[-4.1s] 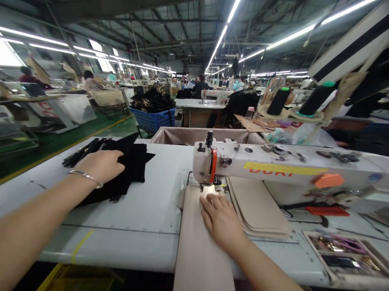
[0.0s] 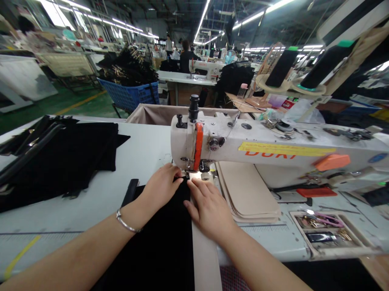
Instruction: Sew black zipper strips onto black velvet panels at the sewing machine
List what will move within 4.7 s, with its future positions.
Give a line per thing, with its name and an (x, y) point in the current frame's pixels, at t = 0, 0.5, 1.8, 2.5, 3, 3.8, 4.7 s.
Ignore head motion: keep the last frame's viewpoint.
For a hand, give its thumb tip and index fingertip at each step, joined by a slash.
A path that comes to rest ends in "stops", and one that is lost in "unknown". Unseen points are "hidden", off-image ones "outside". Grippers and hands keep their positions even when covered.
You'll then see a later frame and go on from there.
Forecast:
black velvet panel with zipper: (155, 247) (156, 243) (148, 234) (151, 207) (154, 195) (156, 165) (160, 151)
beige rounded panel: (204, 251) (202, 244) (205, 248) (201, 221) (198, 201) (199, 183) (197, 174)
left hand: (181, 180)/(182, 180) (180, 190)/(187, 186) outside/(186, 283) (180, 224)/(193, 206) (165, 249)/(186, 244) (177, 203)/(187, 200) (179, 179)/(187, 180)
right hand: (186, 203)/(188, 182) (188, 201)/(188, 183) outside (199, 276)/(187, 266) (190, 252)/(183, 237) (192, 213)/(188, 200) (190, 194)/(190, 184)

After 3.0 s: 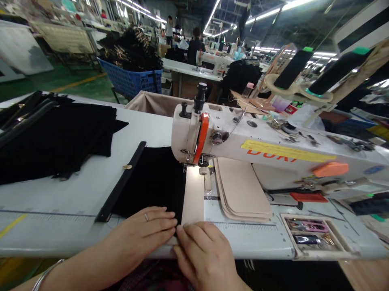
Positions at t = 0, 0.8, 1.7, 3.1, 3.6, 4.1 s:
black velvet panel with zipper: (149, 184) (153, 155) (158, 141) (151, 124) hidden hidden
beige rounded panel: (194, 194) (197, 178) (195, 169) hidden hidden hidden
beige rounded panel: (241, 188) (241, 188) (241, 188) (241, 188) (255, 189) (187, 246)
left hand: (156, 238)/(177, 236) (172, 195)/(182, 193) (176, 171)/(184, 173) (173, 151)/(174, 151) (169, 197)/(177, 181) (180, 219)/(194, 203)
right hand: (180, 243)/(175, 228) (185, 206)/(183, 193) (186, 187)/(186, 177) (231, 209)/(236, 186) (252, 226)/(235, 205) unknown

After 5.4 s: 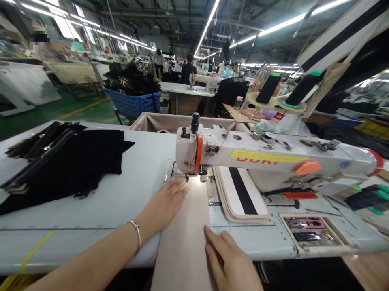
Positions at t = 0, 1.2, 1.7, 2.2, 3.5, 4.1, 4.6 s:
black velvet panel with zipper: (73, 164) (124, 237) (140, 237) (156, 238) (155, 220) (156, 223) (157, 208)
beige rounded panel: (184, 238) (184, 241) (184, 241) (184, 241) (199, 220) (201, 231) (200, 219)
left hand: (184, 198)/(191, 190) (160, 181)/(156, 176) unknown
right hand: (211, 244)/(204, 226) (186, 206)/(187, 187) (189, 203)/(187, 188) (188, 202)/(187, 185) (189, 252)/(187, 231) outside/(186, 285) (195, 269)/(186, 258)

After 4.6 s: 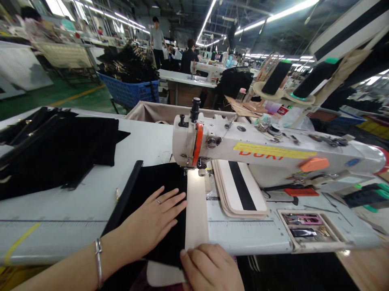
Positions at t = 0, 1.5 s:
black velvet panel with zipper: (152, 202) (158, 157)
beige rounded panel: (196, 214) (197, 180)
left hand: (174, 221)/(191, 206) (173, 192)/(183, 191)
right hand: (189, 266)/(180, 254) (188, 207)/(185, 194)

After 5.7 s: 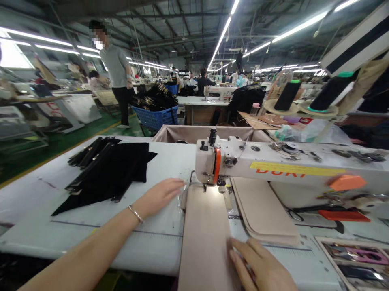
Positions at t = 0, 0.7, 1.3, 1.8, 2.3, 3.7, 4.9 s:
black velvet panel with zipper: (112, 172) (112, 170) (155, 232) (167, 256) (175, 245) (178, 245) (175, 227)
beige rounded panel with striped face: (210, 244) (210, 249) (210, 249) (210, 249) (210, 249) (222, 240) (220, 239)
left hand: (174, 194)/(184, 185) (115, 170)/(116, 166) (169, 187)/(164, 184) (188, 207)/(191, 198) (193, 197)/(195, 196) (199, 203)/(204, 197) (193, 273)/(213, 258)

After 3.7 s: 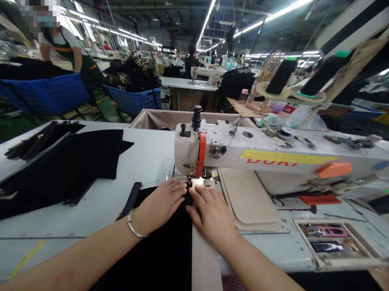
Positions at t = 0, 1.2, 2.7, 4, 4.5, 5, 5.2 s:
black velvet panel with zipper: (155, 251) (151, 233) (160, 166) (165, 155) hidden hidden hidden
beige rounded panel with striped face: (205, 257) (204, 246) (198, 186) (183, 186) (184, 184) hidden hidden
left hand: (183, 197)/(189, 191) (174, 279)/(197, 260) (180, 198)/(189, 200) (183, 188)/(188, 188) unknown
right hand: (190, 206)/(190, 189) outside (192, 218)/(189, 202) (195, 205)/(190, 192) (194, 204)/(188, 196) (239, 223)/(246, 192) (254, 215)/(245, 195)

